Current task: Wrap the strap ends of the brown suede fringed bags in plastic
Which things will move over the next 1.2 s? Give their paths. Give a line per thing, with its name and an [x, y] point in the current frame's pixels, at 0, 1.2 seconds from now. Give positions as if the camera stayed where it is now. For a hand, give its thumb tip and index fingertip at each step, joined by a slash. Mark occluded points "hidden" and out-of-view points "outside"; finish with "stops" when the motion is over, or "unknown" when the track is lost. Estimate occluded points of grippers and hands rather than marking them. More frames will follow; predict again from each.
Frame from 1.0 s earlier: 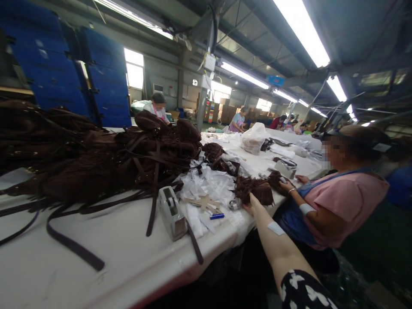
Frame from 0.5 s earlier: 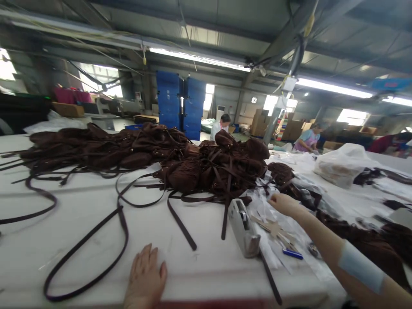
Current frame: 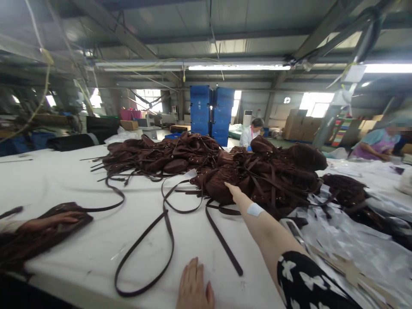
brown suede fringed bag: [218, 185] [247, 277]
left hand: [203, 285]/[201, 265] outside/[173, 307]
right hand: [224, 184]/[226, 186] [283, 278]/[283, 289]

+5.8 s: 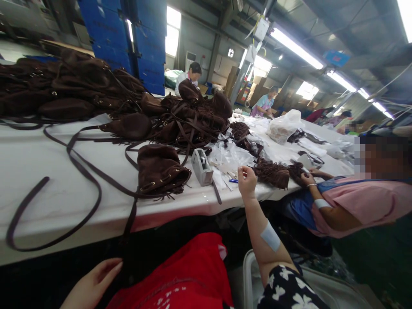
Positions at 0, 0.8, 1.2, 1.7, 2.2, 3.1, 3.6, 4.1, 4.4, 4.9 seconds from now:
brown suede fringed bag: [161, 172] [156, 174] [159, 173] [149, 178] [150, 177] [146, 179] stops
small clear plastic sleeve: [243, 173] [127, 269] outside [87, 303] outside [93, 305] [91, 306] outside [92, 308] [95, 305]
left hand: [123, 262]/[125, 261] [124, 273]/[123, 284] outside [93, 305]/outside outside [95, 308]/outside outside outside outside [97, 306]/outside
right hand: [239, 170]/[238, 171] [129, 254]/[135, 259] [104, 257]/[107, 254] [115, 250]/[113, 250] [119, 248]/[116, 250] [113, 271]/[116, 261] [113, 265]/[116, 259] [100, 296]/[109, 264] [98, 290]/[111, 261] [96, 296]/[108, 266]

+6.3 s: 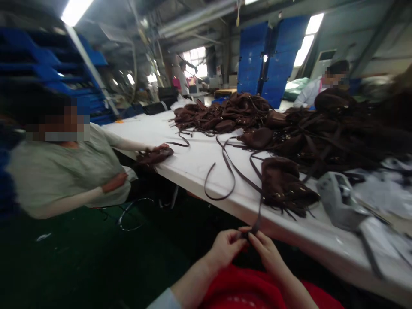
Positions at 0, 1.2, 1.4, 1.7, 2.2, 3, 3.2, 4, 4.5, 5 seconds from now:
brown suede fringed bag: [285, 186] [284, 183] [284, 183] [283, 183] [283, 183] [282, 183] stops
small clear plastic sleeve: [242, 236] [243, 240] [243, 240] [245, 253] [244, 256] [244, 249] [242, 239] [243, 250] [245, 241] [243, 250]
left hand: [250, 242]/[249, 244] [250, 238]/[249, 249] [250, 237]/[250, 249] [253, 242]/[251, 245] [248, 239]/[246, 248] [253, 245]/[253, 246] [251, 244]/[253, 242] [246, 240]/[245, 245] [250, 241]/[250, 242] [254, 237]/[253, 234]
right hand: [249, 236]/[242, 232] [258, 237]/[250, 233] [258, 238]/[250, 234] [258, 238]/[250, 234] [258, 238]/[251, 234] [255, 238]/[249, 234] [255, 237]/[249, 233] [256, 237]/[251, 232] [254, 235]/[249, 231] [251, 226]/[247, 227]

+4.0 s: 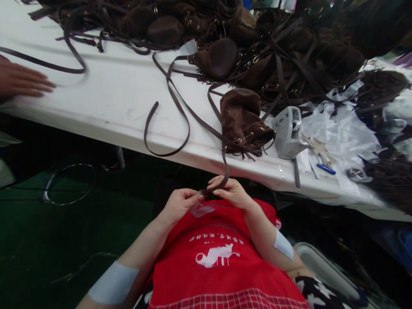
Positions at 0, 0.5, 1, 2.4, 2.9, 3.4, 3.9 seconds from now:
brown suede fringed bag: [245, 123] [245, 122] [246, 123] [250, 125] [252, 128] [252, 127] [250, 125]
small clear plastic sleeve: [202, 204] [203, 196] [201, 206] [203, 198] [201, 193] [206, 193] [202, 197]
left hand: [204, 196]/[203, 197] [208, 196]/[209, 194] [212, 193]/[212, 186] [213, 196]/[210, 199] [210, 196]/[208, 198] [218, 196]/[212, 198] [217, 185]/[214, 193]
right hand: [214, 193]/[208, 189] [212, 191]/[207, 187] [209, 183]/[204, 183] [208, 187]/[205, 188] [210, 182]/[207, 182] [215, 180]/[210, 180] [213, 177]/[207, 179]

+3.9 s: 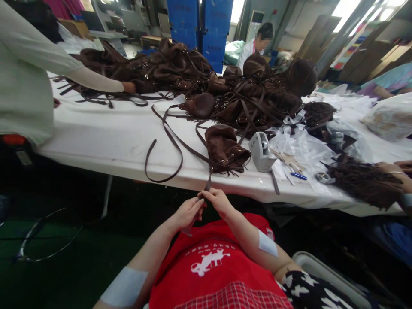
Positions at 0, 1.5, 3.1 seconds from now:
small clear plastic sleeve: [195, 211] [202, 197] [203, 184]
right hand: [203, 192]/[199, 196] [209, 179]/[205, 186] [208, 165]/[208, 169]

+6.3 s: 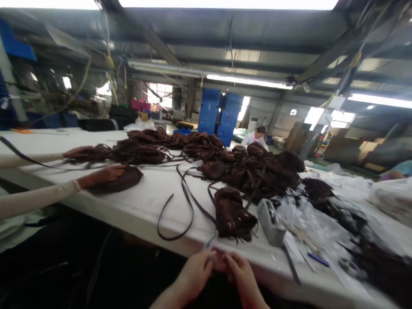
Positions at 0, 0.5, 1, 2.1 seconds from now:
small clear plastic sleeve: [210, 245] [215, 250] [217, 255] [231, 253]
left hand: [217, 257]/[221, 264] [220, 269]/[222, 273] [224, 274]/[222, 287] [234, 268]/[231, 285]
right hand: [224, 252]/[221, 254] [220, 262]/[218, 266] [229, 260]/[225, 266] [238, 257]/[232, 251]

